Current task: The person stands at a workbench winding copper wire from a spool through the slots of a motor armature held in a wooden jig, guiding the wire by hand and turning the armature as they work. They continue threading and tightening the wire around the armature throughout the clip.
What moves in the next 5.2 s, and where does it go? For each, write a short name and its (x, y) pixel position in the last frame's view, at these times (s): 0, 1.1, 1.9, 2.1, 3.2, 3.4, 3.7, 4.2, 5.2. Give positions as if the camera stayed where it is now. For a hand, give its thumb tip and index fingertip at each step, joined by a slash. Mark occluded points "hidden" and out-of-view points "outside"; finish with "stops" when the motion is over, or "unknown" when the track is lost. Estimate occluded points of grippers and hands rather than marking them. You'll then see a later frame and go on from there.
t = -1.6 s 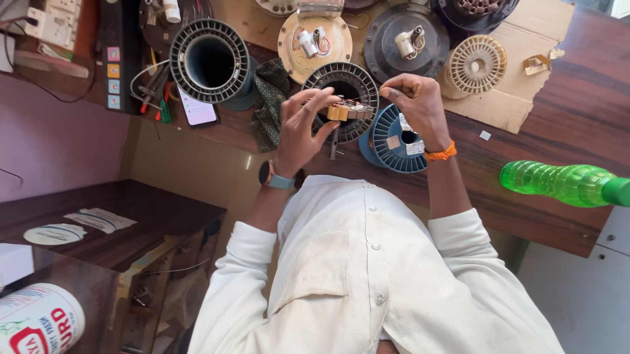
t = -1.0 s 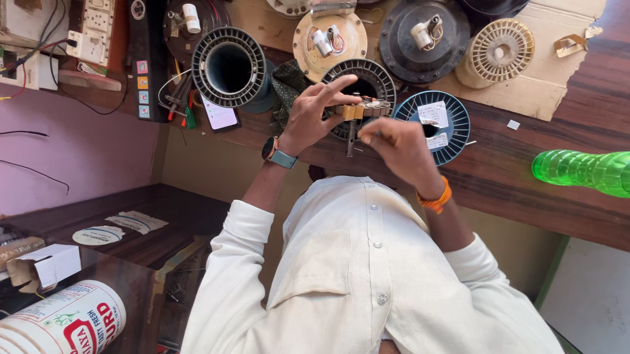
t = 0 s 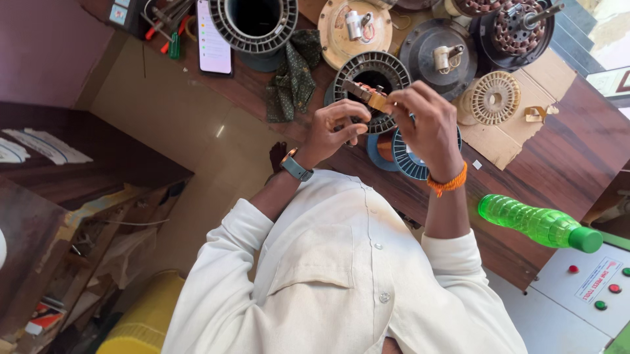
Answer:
motor armature with copper windings: (374, 99) (389, 108) (382, 104) (383, 102) (386, 102) (386, 102) (397, 106) (387, 108) (385, 100)
thin copper wire strand: hidden (408, 110) hidden hidden (398, 87) (404, 84) (424, 104) hidden hidden
left hand: (364, 126)/(367, 118) (377, 111)/(393, 69) (369, 141)/(381, 134) (374, 135)/(372, 131) (375, 115)/(374, 112) (377, 111)/(372, 104) (389, 119)/(405, 75) (384, 116)/(393, 73) (378, 137)/(375, 130)
right hand: (390, 105)/(393, 103) (415, 110)/(413, 107) (379, 148)/(380, 144) (400, 147)/(403, 144) (401, 72)/(401, 71) (415, 68)/(416, 64) (437, 96)/(435, 92) (396, 126)/(396, 124) (398, 156)/(402, 154)

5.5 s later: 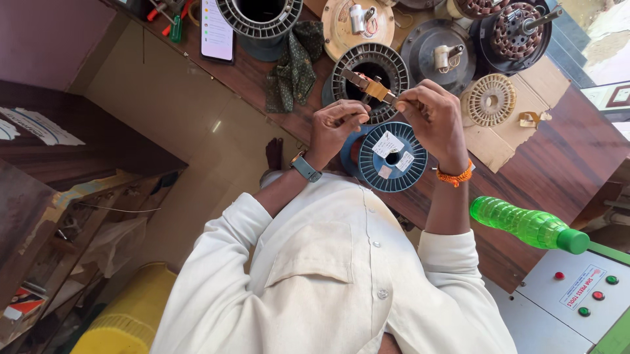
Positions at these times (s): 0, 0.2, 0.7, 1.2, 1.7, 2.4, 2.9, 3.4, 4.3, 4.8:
thin copper wire strand: (382, 106) (391, 111) (389, 93) (387, 74) (399, 69) (413, 111) hidden hidden (377, 75) (403, 88)
left hand: (366, 116)/(369, 111) (370, 119)/(372, 113) (363, 118)/(362, 114) (363, 104)/(365, 104) (372, 90)/(370, 94) (371, 104)/(389, 56) (361, 103)/(382, 90) (359, 101)/(379, 83) (362, 96)/(367, 90) (363, 104)/(355, 78)
right hand: (398, 102)/(400, 99) (414, 100)/(417, 103) (424, 182)/(428, 177) (398, 49)/(403, 53) (410, 46)/(411, 47) (424, 119)/(421, 115) (375, 133)/(373, 126) (358, 145)/(348, 136) (382, 57)/(390, 61) (416, 81)/(420, 83)

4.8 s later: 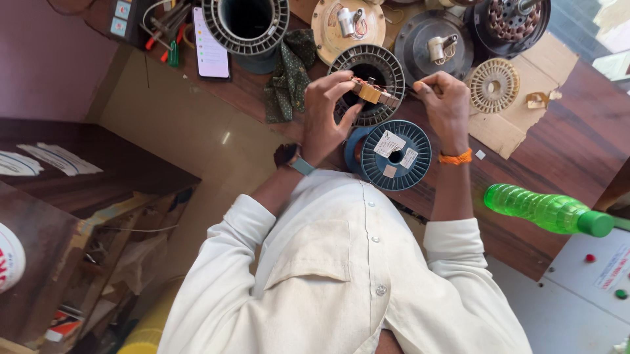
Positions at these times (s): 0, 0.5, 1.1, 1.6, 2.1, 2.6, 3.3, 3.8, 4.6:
thin copper wire strand: (401, 86) hidden hidden hidden (387, 84) (379, 97) (378, 83) (378, 74) (402, 86)
left hand: (361, 107)/(350, 83) (361, 104)/(372, 56) (360, 128)/(359, 121) (357, 105)/(356, 103) (364, 103)/(360, 67) (361, 102)/(381, 58) (361, 128)/(363, 119) (360, 105)/(361, 100) (365, 104)/(366, 67)
right hand: (412, 78)/(417, 79) (382, 120)/(380, 121) (366, 140)/(365, 133) (376, 71)/(373, 69) (396, 77)/(396, 73) (381, 103)/(379, 100) (360, 139)/(361, 133) (382, 55)/(384, 53) (425, 83)/(425, 82)

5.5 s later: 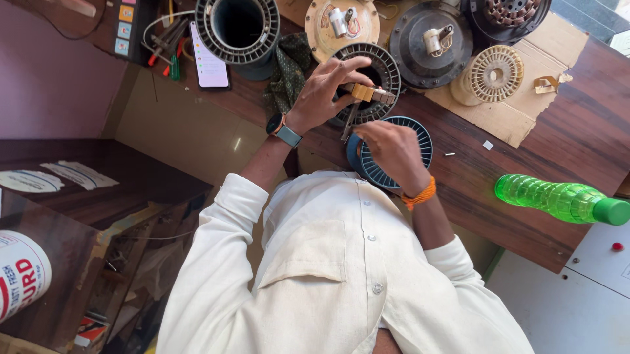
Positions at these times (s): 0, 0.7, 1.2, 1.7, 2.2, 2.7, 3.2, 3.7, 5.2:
motor armature with copper windings: (367, 92) (354, 85) (361, 86) (365, 92) (362, 92) (365, 91) (359, 86) stops
thin copper wire strand: hidden hidden (372, 71) (389, 82) hidden hidden hidden hidden hidden
left hand: (358, 97)/(367, 64) (362, 114)/(360, 109) (361, 92)/(361, 91) (358, 98)/(355, 56) (359, 100)/(365, 58) (361, 96)/(369, 73) (352, 116)/(356, 105) (352, 111)/(351, 104) (343, 99)/(349, 95)
right hand: (364, 132)/(357, 129) (370, 90)/(373, 91) (370, 56)/(373, 55) (401, 79)/(403, 78) (373, 110)/(373, 105) (378, 109)/(376, 103) (360, 128)/(358, 122) (384, 75)/(382, 76) (360, 57)/(366, 59)

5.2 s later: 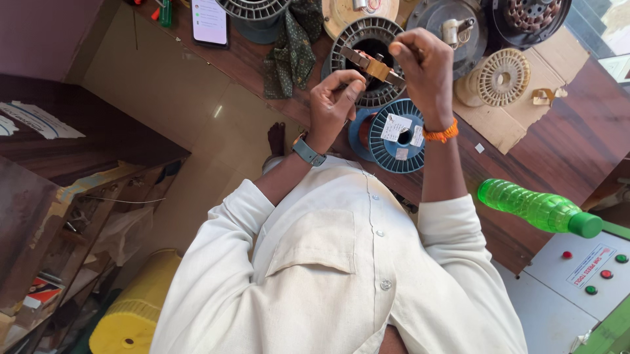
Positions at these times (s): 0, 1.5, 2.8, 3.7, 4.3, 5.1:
thin copper wire strand: hidden (401, 86) (390, 105) (407, 35) (415, 47) (427, 84)
left hand: (360, 82)/(365, 79) (368, 84)/(395, 35) (357, 105)/(354, 101) (381, 70)/(381, 74) (382, 78)/(359, 61) (373, 85)/(391, 63)
right hand: (387, 39)/(391, 42) (415, 88)/(409, 84) (429, 101)/(428, 104) outside/(425, 4) (439, 18)/(442, 19) (452, 88)/(450, 89)

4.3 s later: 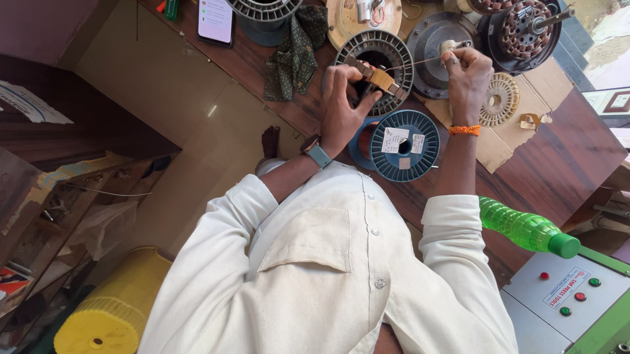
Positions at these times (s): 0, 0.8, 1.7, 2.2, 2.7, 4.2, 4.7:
thin copper wire strand: (415, 63) (425, 99) (404, 74) (392, 60) (410, 70) hidden (397, 63)
left hand: (382, 89)/(362, 72) (373, 96)/(392, 76) (354, 133)/(359, 128) (363, 96)/(367, 95) (379, 81)/(366, 80) (365, 120)/(363, 116) (368, 90)/(367, 93)
right hand: (440, 39)/(442, 40) (448, 105)/(446, 106) (351, 161)/(350, 159) (397, 38)/(400, 40) (428, 51)/(430, 55) (384, 119)/(386, 119) (398, 38)/(407, 42)

